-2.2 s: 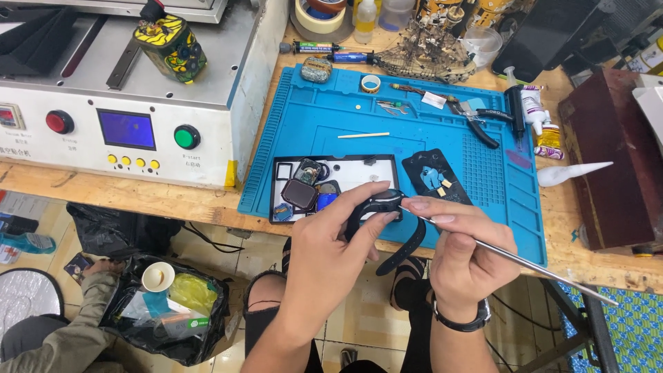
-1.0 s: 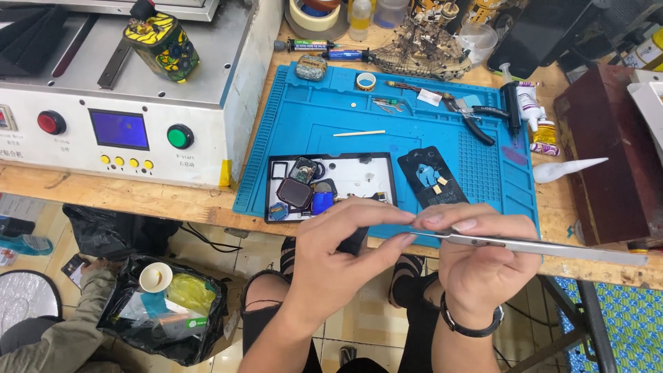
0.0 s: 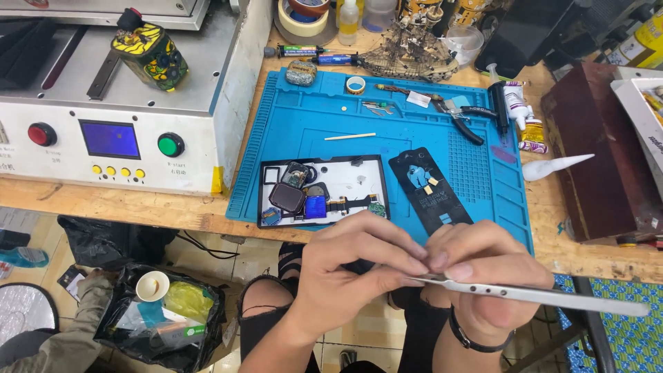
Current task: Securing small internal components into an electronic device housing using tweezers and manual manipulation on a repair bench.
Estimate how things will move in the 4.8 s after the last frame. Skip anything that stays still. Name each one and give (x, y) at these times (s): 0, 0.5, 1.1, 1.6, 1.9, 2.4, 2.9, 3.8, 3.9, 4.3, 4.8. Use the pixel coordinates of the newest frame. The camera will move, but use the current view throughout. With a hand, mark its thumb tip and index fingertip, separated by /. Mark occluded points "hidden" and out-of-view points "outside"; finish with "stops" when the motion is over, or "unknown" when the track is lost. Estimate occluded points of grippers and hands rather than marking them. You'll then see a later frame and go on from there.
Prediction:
black smartwatch with strap: (357, 267) (349, 251) (351, 230) (342, 255) (335, 251) (340, 251) (333, 245) (378, 253) (378, 253) (371, 251) (367, 250)
metal tweezers: (513, 293) (419, 302) (389, 252) (367, 294) (360, 288) (365, 285) (358, 272) hidden hidden hidden (394, 269)
small razor blade: (418, 99) (418, 99) (418, 99) (418, 99) (411, 97) (412, 100) (423, 137) (413, 228) (412, 228) (410, 225) (424, 236)
left hand: (417, 277)/(417, 266) (369, 240)/(377, 245) (384, 226)/(397, 216) (379, 260)/(394, 259) (371, 258)/(387, 252) (377, 257)/(388, 257) (365, 241)/(383, 242) (415, 257)/(422, 255) (414, 257)/(422, 256) (408, 256)/(413, 254) (406, 257)/(414, 245)
right hand: (487, 299)/(453, 277) (397, 284)/(388, 273) (398, 251)/(409, 231) (426, 101)/(436, 96) (423, 103)/(428, 100) (425, 101)/(429, 98) (435, 140)/(436, 137) (422, 230)/(419, 219) (420, 231)/(419, 220) (423, 229)/(414, 221) (434, 235)/(425, 206)

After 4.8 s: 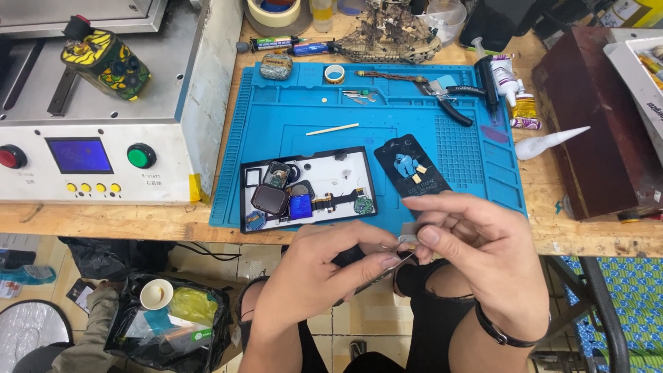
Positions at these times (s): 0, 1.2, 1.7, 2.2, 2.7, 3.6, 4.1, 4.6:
black smartwatch with strap: (349, 256) (358, 252) (370, 238) (369, 239) (368, 237) (366, 240) (353, 248) (355, 248)
metal tweezers: (378, 275) (385, 273) (393, 272) (395, 271) (394, 267) (390, 273) (372, 278) (373, 275)
small razor blade: (408, 236) (408, 245) (415, 242) (416, 241) (414, 237) (412, 245) (409, 250) (408, 242)
left hand: (390, 261)/(399, 247) (398, 257)/(396, 247) (408, 252)/(402, 248) (409, 253)/(402, 249) (409, 252)/(402, 246) (407, 256)/(401, 251) (403, 257)/(398, 249) (398, 250)/(395, 247)
right hand: (420, 233)/(409, 203) (419, 242)/(410, 233) (426, 237)/(416, 228) (426, 236)/(418, 226) (424, 233)/(419, 223) (421, 241)/(412, 232) (417, 242)/(406, 237) (418, 236)/(409, 230)

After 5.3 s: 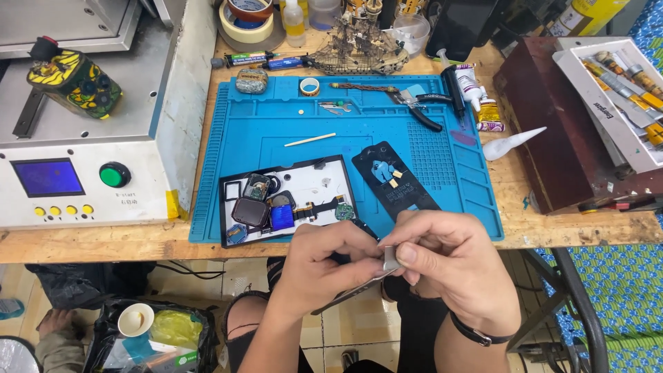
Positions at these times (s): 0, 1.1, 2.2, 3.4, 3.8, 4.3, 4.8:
black smartwatch with strap: (342, 255) hidden (337, 260) (337, 224) (337, 222) (322, 217) (325, 219)
metal tweezers: (354, 290) (333, 282) (351, 258) (355, 257) (359, 256) (369, 246) (373, 241)
small razor blade: (392, 258) (378, 247) (385, 251) (392, 252) (394, 252) (391, 247) (393, 236)
left hand: (384, 265)/(378, 256) (359, 236)/(367, 259) (379, 259)/(377, 249) (382, 259)/(381, 243) (386, 259)/(383, 238) (387, 254)/(380, 220) (386, 248)/(380, 228)
right hand: (396, 250)/(387, 245) (387, 244)/(376, 211) (396, 240)/(389, 235) (401, 244)/(391, 236) (405, 244)/(395, 235) (401, 241)/(389, 228) (406, 232)/(395, 221)

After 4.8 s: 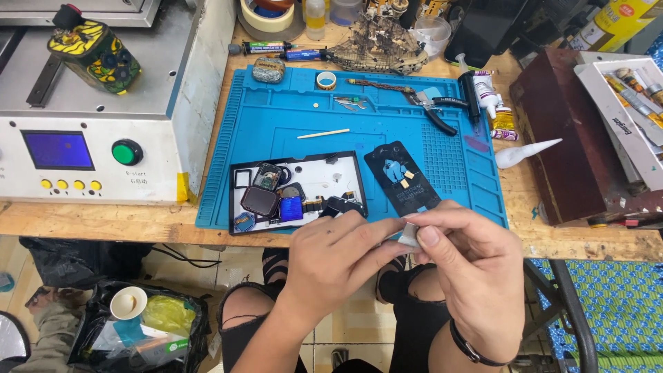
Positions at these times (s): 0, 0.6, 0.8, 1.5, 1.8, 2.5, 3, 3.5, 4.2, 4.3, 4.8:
black smartwatch with strap: (342, 212) (362, 254) (358, 259) (344, 252) (350, 248) (362, 237) (366, 245) (368, 245) (370, 231) (362, 233) (357, 237)
metal tweezers: (388, 238) (349, 264) (355, 257) (367, 250) (394, 251) (391, 257) (377, 260) (379, 263) (404, 250) (407, 245) (392, 240)
small razor blade: (409, 235) (415, 307) (416, 300) (409, 255) (414, 255) (423, 248) (417, 252) (433, 259) (420, 261) (426, 257) (436, 239)
left hand: (402, 246)/(397, 226) (395, 271)/(352, 227) (395, 257)/(364, 231) (397, 252)/(396, 228) (400, 257)/(401, 241) (407, 253)/(409, 245) (403, 253)/(402, 244) (409, 256)/(413, 240) (408, 249)/(407, 246) (407, 246)/(408, 245) (406, 237)/(413, 238)
right hand: (423, 231)/(412, 220) (427, 298)/(415, 291) (431, 289)/(412, 264) (420, 250)/(422, 213) (422, 250)/(413, 233) (438, 237)/(434, 229) (426, 246)/(421, 221) (444, 250)/(444, 224) (434, 253)/(440, 214) (438, 248)/(451, 210) (448, 236)/(476, 209)

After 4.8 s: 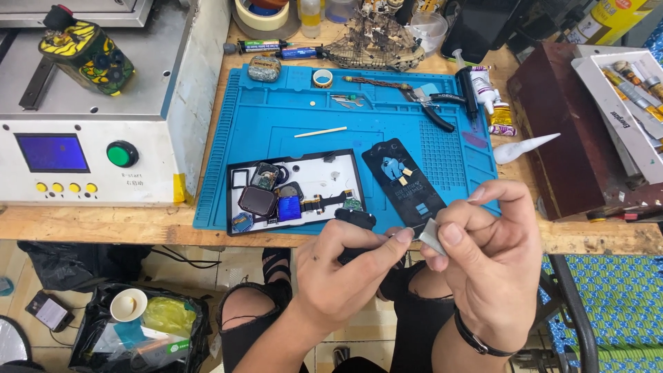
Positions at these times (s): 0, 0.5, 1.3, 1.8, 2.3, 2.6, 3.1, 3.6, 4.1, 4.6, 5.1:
black smartwatch with strap: (353, 236) (353, 235) (365, 250) (362, 254) (361, 260) (366, 256) (372, 223) (364, 219) (357, 218) (354, 242) (359, 221)
metal tweezers: (388, 238) (383, 238) (372, 261) (372, 258) (395, 267) (389, 255) (405, 247) (403, 251) (400, 245) (385, 233) (375, 248)
small razor blade: (432, 236) (424, 255) (422, 257) (420, 252) (440, 244) (421, 256) (418, 251) (419, 257) (416, 248) (450, 230) (410, 246)
left hand: (402, 235)/(409, 236) (402, 235)/(404, 235) (407, 255)/(406, 239) (404, 256)/(405, 234) (411, 263)/(415, 250) (406, 262)/(412, 245) (408, 260)/(405, 243) (403, 262)/(404, 240) (407, 256)/(405, 232) (403, 236)/(405, 225) (408, 261)/(399, 225)
right hand: (444, 233)/(472, 206) (438, 242)/(471, 217) (438, 247)/(476, 222) (438, 242)/(478, 222) (452, 233)/(450, 226) (430, 247)/(433, 233) (426, 245)/(424, 235) (426, 246)/(421, 238) (424, 239)/(420, 231) (463, 219)/(455, 209) (418, 248)/(410, 221)

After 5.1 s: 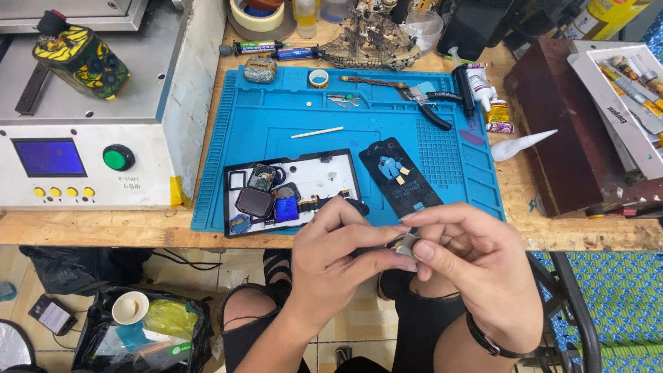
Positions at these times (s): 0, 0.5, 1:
left hand: (405, 261)/(395, 225) (398, 265)/(388, 235) (400, 262)/(388, 238)
right hand: (415, 248)/(406, 220) (412, 258)/(404, 237) (410, 250)/(402, 236)

